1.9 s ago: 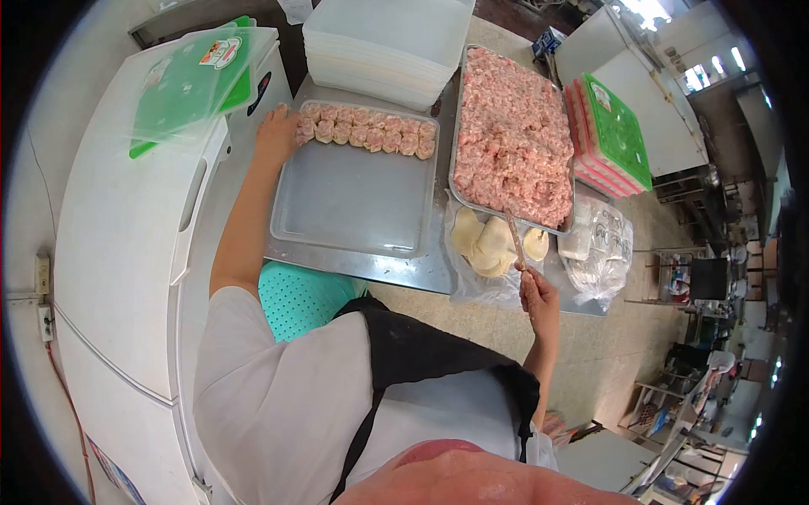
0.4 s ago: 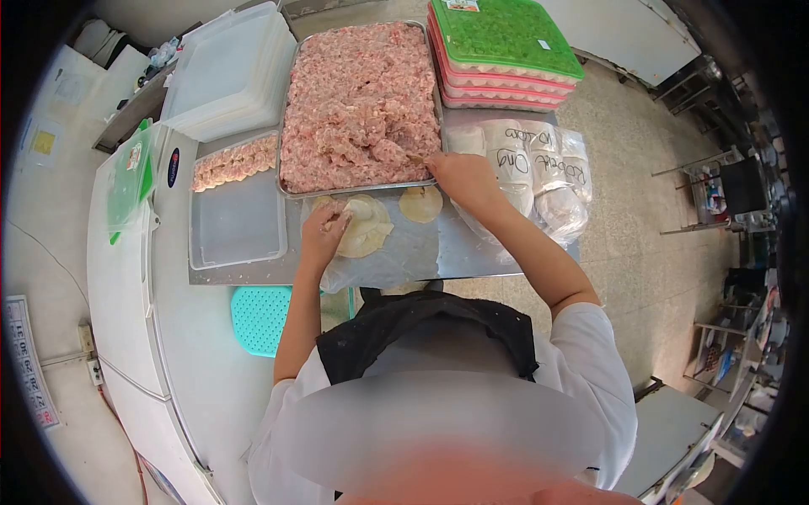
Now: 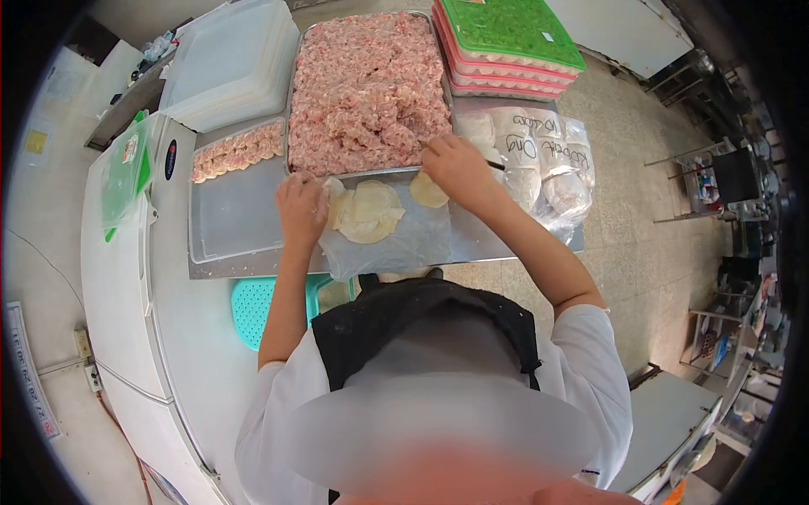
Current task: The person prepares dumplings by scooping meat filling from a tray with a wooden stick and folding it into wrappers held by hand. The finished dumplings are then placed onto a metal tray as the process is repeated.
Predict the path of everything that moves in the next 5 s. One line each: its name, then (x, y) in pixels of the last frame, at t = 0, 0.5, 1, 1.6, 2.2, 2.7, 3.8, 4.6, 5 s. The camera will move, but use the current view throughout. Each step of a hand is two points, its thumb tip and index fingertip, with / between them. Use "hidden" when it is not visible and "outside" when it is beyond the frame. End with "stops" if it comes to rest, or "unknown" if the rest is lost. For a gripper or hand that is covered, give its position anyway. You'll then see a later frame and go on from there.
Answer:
wooden spreading stick: (487, 162) (470, 164) (466, 173) (433, 164) (438, 160) (398, 138) (406, 140) (402, 128) (361, 148)
dumpling in round wrapper: (331, 189) (325, 200) (363, 223) (350, 225) (340, 160) (335, 131) (363, 151) (355, 144) (303, 157)
left hand: (325, 192)/(320, 181) (318, 201)/(313, 190) (357, 232)/(355, 223) (339, 227)/(338, 211) (328, 154)/(337, 145) (286, 115)/(332, 99) (383, 160)/(375, 135) (376, 157)/(364, 134) (326, 166)/(312, 135)
right hand: (433, 160)/(434, 154) (418, 185)/(423, 175) (377, 235)/(371, 209) (434, 185)/(430, 167) (439, 172)/(438, 173) (429, 166)/(429, 152) (444, 138)/(432, 130) (453, 137)/(442, 125) (398, 157)/(393, 140)

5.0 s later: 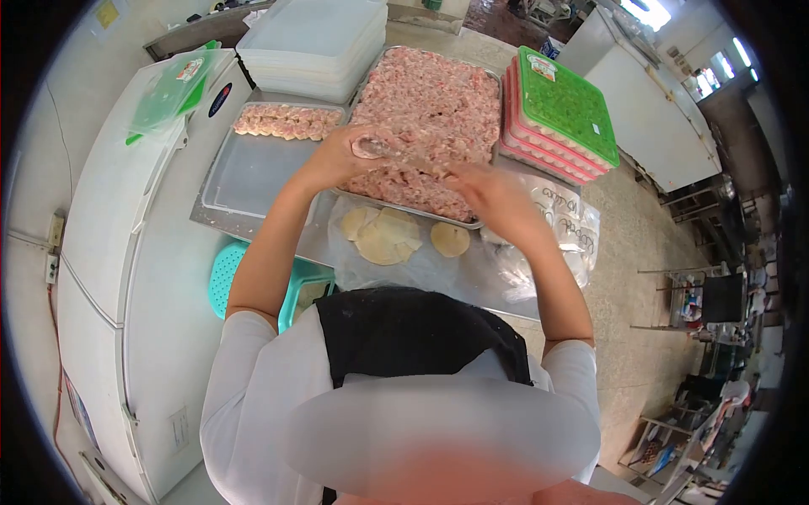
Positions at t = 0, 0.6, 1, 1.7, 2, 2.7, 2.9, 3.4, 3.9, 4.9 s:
wooden spreading stick: (417, 163) (432, 196) (430, 235) (495, 179) (482, 192) (469, 179) (461, 196) (463, 179) (443, 165) (441, 170)
dumpling in round wrapper: (368, 148) (256, 154) (322, 146) stops
dumpling in round wrapper: hidden hidden hidden (401, 244) (409, 236) (370, 204) (359, 182) (381, 139) (404, 134) (408, 156)
left hand: (385, 165)/(383, 133) (256, 167)/(254, 140) (317, 155)/(316, 127) (405, 240)/(410, 232) (405, 239)/(408, 228) (361, 189)/(367, 184) (348, 166)/(357, 160) (369, 123)/(382, 120) (366, 97)/(403, 96) (420, 168)/(419, 142)
right hand: (456, 181)/(455, 166) (412, 215)/(409, 214) (405, 246)/(403, 239) (507, 185)/(518, 192) (499, 201)/(500, 204) (485, 192)/(488, 197) (477, 206)/(481, 211) (466, 188)/(461, 194) (459, 187)/(460, 172) (478, 182)/(469, 175)

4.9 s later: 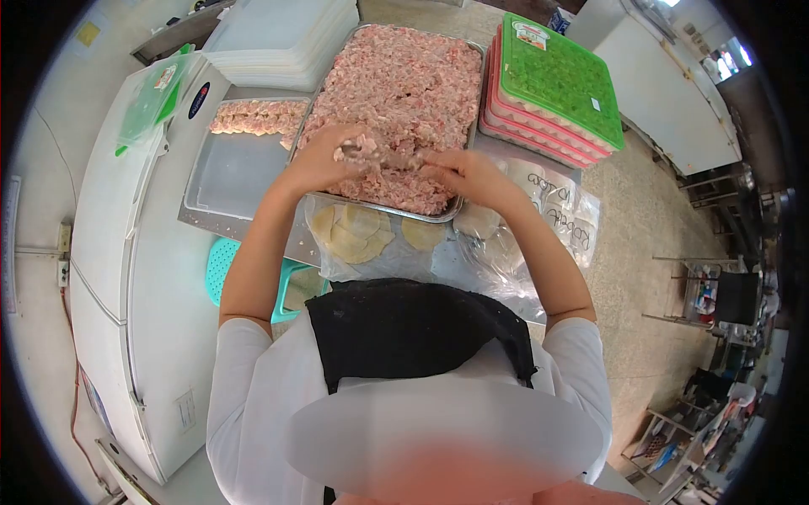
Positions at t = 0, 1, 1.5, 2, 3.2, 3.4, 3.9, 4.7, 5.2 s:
wooden spreading stick: (398, 160) (351, 167) (300, 167) (386, 246) (445, 162) (429, 156) (413, 195) (422, 193) (415, 145)
dumpling in round wrapper: (354, 150) (317, 151) (228, 151) (271, 141) stops
dumpling in round wrapper: hidden hidden hidden hidden (330, 216) (326, 210) (333, 197) (353, 169) (378, 136)
left hand: (364, 164)/(365, 134) (329, 168)/(331, 135) (235, 172)/(235, 146) (275, 148)/(269, 123) (331, 230)/(335, 219) (326, 220)/(333, 208) (329, 185)/(341, 179) (361, 166)/(372, 151) (349, 116)/(371, 116)
right hand: (428, 176)/(422, 167) (397, 190)/(394, 168) (315, 210)/(327, 189) (379, 284)/(381, 273) (463, 172)/(472, 176) (448, 162)/(454, 164) (420, 199)/(427, 212) (429, 199)/(425, 221) (425, 157)/(415, 173)

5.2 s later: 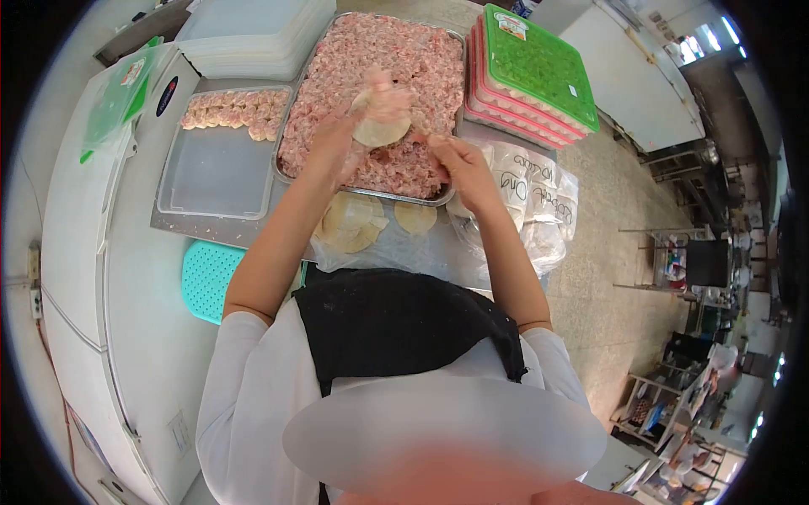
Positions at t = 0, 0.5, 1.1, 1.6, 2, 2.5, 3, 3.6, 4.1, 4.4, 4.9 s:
wooden spreading stick: (421, 129) (410, 127) (420, 121) (389, 117) (415, 118) (407, 115) (396, 125) (312, 146) (377, 185) (340, 170) (423, 105)
dumpling in round wrapper: (380, 120) (353, 118) (358, 115) (345, 113) (358, 114) (350, 109) (344, 126) (220, 136) (239, 132) (248, 128) (242, 131)
left hand: (352, 99)/(371, 100) (308, 94)/(349, 83) (386, 127)/(380, 77) (368, 117)/(352, 102) (383, 137)/(374, 104) (370, 124)/(360, 94) (363, 144)/(352, 105) (227, 162)/(232, 122) (239, 141)/(231, 114) (250, 142)/(245, 113) (341, 226)/(347, 207)
right hand: (433, 140)/(420, 156) (447, 152)/(442, 133) (457, 136)/(446, 136) (430, 131)/(431, 116) (450, 132)/(442, 125) (441, 132)/(443, 122) (447, 147)/(448, 130) (328, 167)/(334, 144) (377, 234)/(379, 221) (373, 186)/(384, 183) (434, 108)/(448, 115)

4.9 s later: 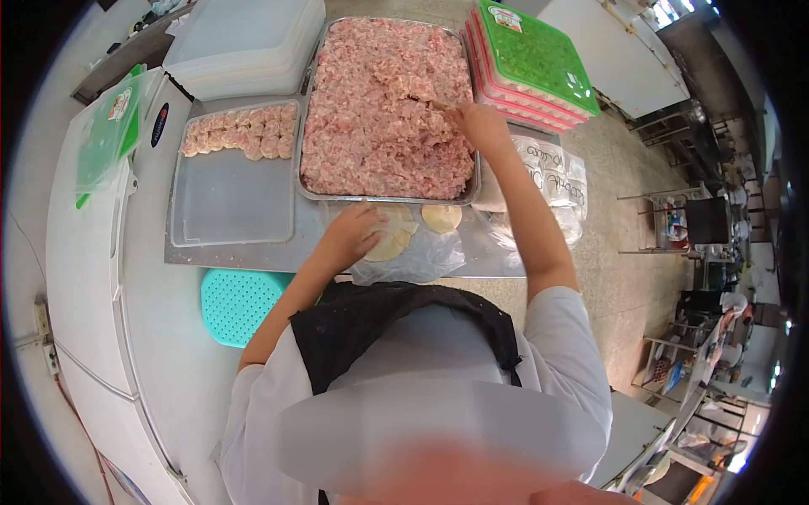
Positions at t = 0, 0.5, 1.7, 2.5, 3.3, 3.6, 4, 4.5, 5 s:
wooden spreading stick: (439, 107) (418, 138) (396, 147) (427, 150) (448, 118) (447, 131) (439, 123) (449, 117) (424, 134)
dumpling in round wrapper: (383, 227) (379, 225) (301, 152) (388, 134) (369, 116) (388, 128) (379, 131) stops
left hand: (379, 237)/(383, 217) (375, 228)/(373, 219) (283, 143)/(295, 132) (340, 110)/(371, 92) (347, 102)/(358, 90) (411, 136)/(395, 91) (393, 148)/(387, 132) (399, 136)/(378, 102) (398, 149)/(380, 119)
right hand: (451, 110)/(463, 116) (442, 145)/(445, 143) (409, 152)/(419, 154) (434, 159)/(429, 161) (478, 126)/(472, 125) (474, 143)/(468, 152) (466, 130)/(463, 120) (488, 131)/(482, 124) (451, 144)/(447, 134)

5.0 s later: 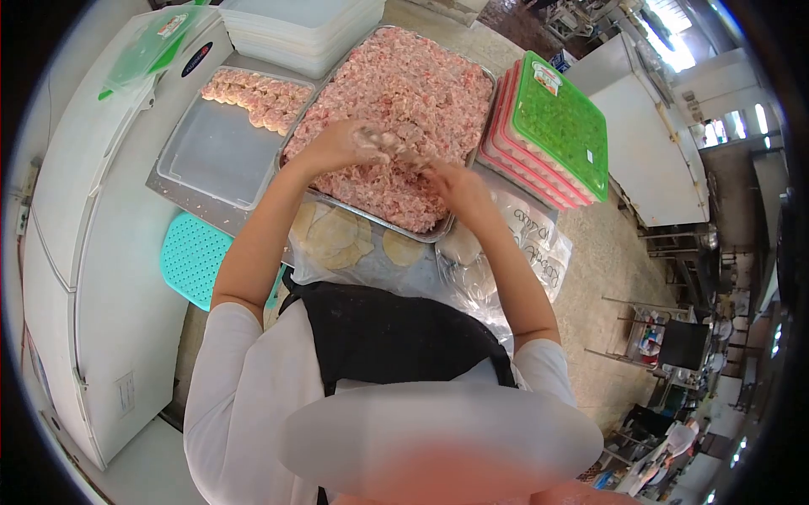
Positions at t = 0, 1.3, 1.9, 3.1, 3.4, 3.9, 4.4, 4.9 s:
wooden spreading stick: (407, 157) (252, 122) (339, 195) (386, 165) (377, 176) (387, 158) (357, 151) (369, 142)
dumpling in round wrapper: (368, 139) (242, 131) (226, 120) (246, 115) stops
dumpling in round wrapper: hidden hidden hidden (334, 241) (326, 231) (296, 173) (329, 117) (335, 119)
left hand: (376, 162)/(374, 128) (238, 158)/(255, 121) (223, 134)/(225, 106) (332, 249)/(341, 235) (328, 228)/(326, 223) (290, 158)/(303, 149) (300, 81)/(339, 93) (317, 69)/(357, 89)
right hand: (430, 175)/(431, 164) (281, 170)/(294, 152) (332, 239)/(344, 233) (400, 177)/(411, 184) (394, 188)/(403, 195) (401, 170)/(410, 179) (382, 187)/(389, 185) (402, 180)/(410, 171)

